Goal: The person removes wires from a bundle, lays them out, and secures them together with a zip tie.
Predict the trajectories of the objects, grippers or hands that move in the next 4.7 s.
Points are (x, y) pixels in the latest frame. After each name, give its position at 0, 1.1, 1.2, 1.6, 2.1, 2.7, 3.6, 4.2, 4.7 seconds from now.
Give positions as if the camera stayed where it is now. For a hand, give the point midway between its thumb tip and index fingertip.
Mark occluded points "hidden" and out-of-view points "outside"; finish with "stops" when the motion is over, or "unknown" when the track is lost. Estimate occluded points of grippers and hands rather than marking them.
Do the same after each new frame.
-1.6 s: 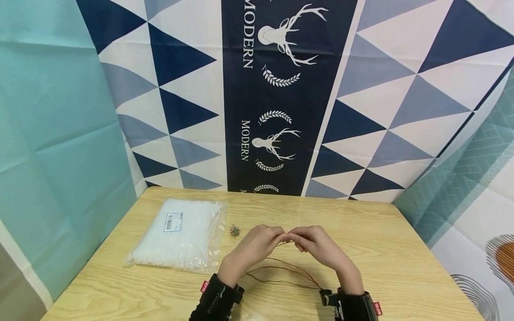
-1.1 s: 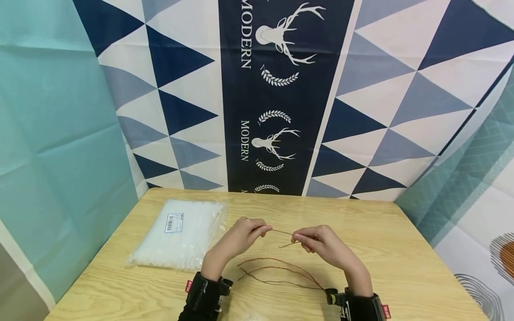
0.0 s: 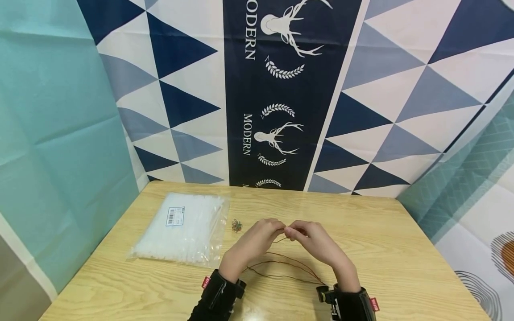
thin brown wire: (280, 239) (274, 222) (274, 222) (276, 221) (277, 221) (277, 222) (270, 252) (270, 257) (270, 257)
left hand: (295, 233) (265, 215) (264, 215) (263, 214) (262, 214) (279, 221) (271, 234) (249, 226) (247, 235)
right hand: (294, 234) (303, 238) (305, 239) (310, 238) (315, 238) (297, 225) (294, 256) (295, 261) (299, 256)

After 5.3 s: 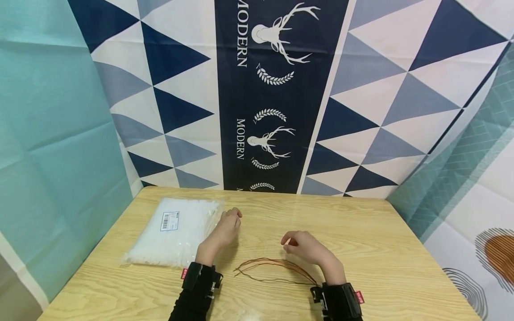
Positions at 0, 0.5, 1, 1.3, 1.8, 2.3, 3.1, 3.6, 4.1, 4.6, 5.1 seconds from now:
thin green wire: hidden hidden hidden hidden (282, 236) hidden hidden (277, 224) (265, 221) (267, 218) (271, 219)
thin orange wire: hidden hidden hidden hidden (277, 234) hidden hidden hidden hidden (245, 215) hidden
left hand: (248, 217) (279, 221) (289, 224) (288, 228) (285, 234) (288, 237) (288, 231) (276, 225) (260, 217) (253, 213) (256, 217)
right hand: (291, 247) (283, 233) (285, 229) (286, 232) (297, 236) (283, 232) (287, 228) (295, 226) (286, 229) (296, 226) (299, 226)

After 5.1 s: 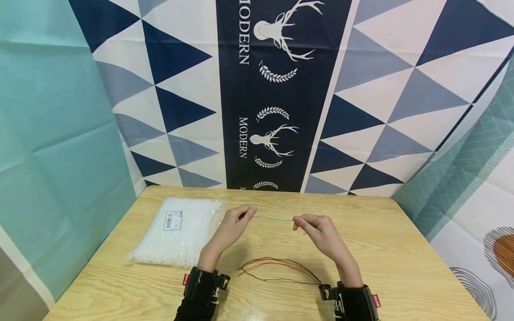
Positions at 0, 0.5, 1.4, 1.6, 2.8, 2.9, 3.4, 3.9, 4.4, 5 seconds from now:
thin green wire: (275, 218) (270, 219) (260, 219) (265, 226) (271, 228) (271, 228) (278, 228) (278, 233) (275, 235) (280, 228)
left hand: (260, 216) (250, 209) (234, 202) (248, 200) (256, 205) (251, 204) (238, 214) (235, 229) (267, 208) (288, 232)
right hand: (303, 225) (302, 227) (300, 230) (298, 234) (286, 239) (290, 238) (295, 236) (293, 242) (289, 244) (290, 233)

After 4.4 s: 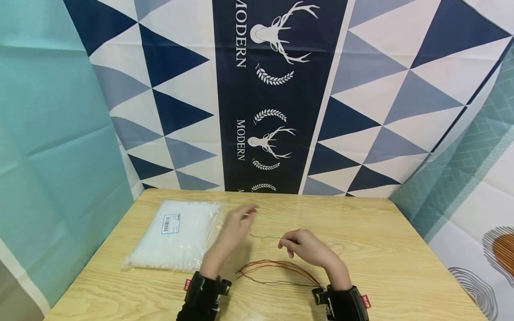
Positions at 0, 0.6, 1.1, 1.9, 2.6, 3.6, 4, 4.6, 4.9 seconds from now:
thin green wire: (273, 237) (278, 230) (276, 229) (283, 230) (279, 229) (277, 221) stops
left hand: (265, 210) (286, 234) (271, 228) (287, 223) (286, 231) (263, 220) (256, 217) stops
right hand: (288, 246) (288, 235) (294, 235) (293, 235) (290, 234) (308, 234) (317, 234) stops

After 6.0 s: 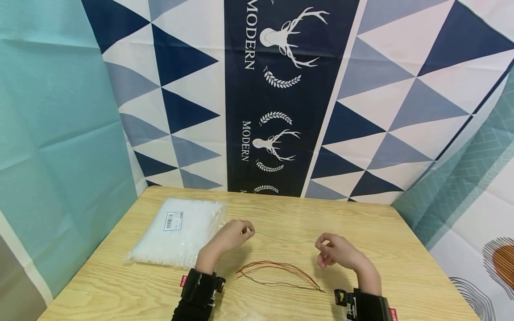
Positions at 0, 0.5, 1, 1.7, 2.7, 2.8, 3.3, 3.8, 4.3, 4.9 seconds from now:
thin green wire: (284, 240) (284, 257) (275, 263) stops
left hand: (263, 234) (259, 252) (257, 250) (257, 229) (290, 219) (294, 219) (296, 228) (296, 228) (287, 237) (283, 228)
right hand: (324, 248) (326, 262) (326, 267) (326, 255) (286, 234) (284, 233) (288, 232) (289, 230) (288, 239) (285, 235)

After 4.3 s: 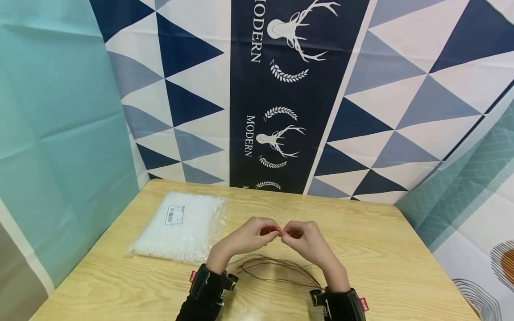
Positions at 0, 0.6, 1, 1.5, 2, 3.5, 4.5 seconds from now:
thin orange wire: (281, 233) (278, 227) (283, 228) (275, 226) (274, 218) (290, 231) (279, 231)
left hand: (290, 234) (285, 224) (289, 232) (280, 220) (270, 208) (294, 222) (281, 235)
right hand: (290, 236) (287, 232) (291, 233) (290, 234) (295, 230) (290, 225) (288, 232)

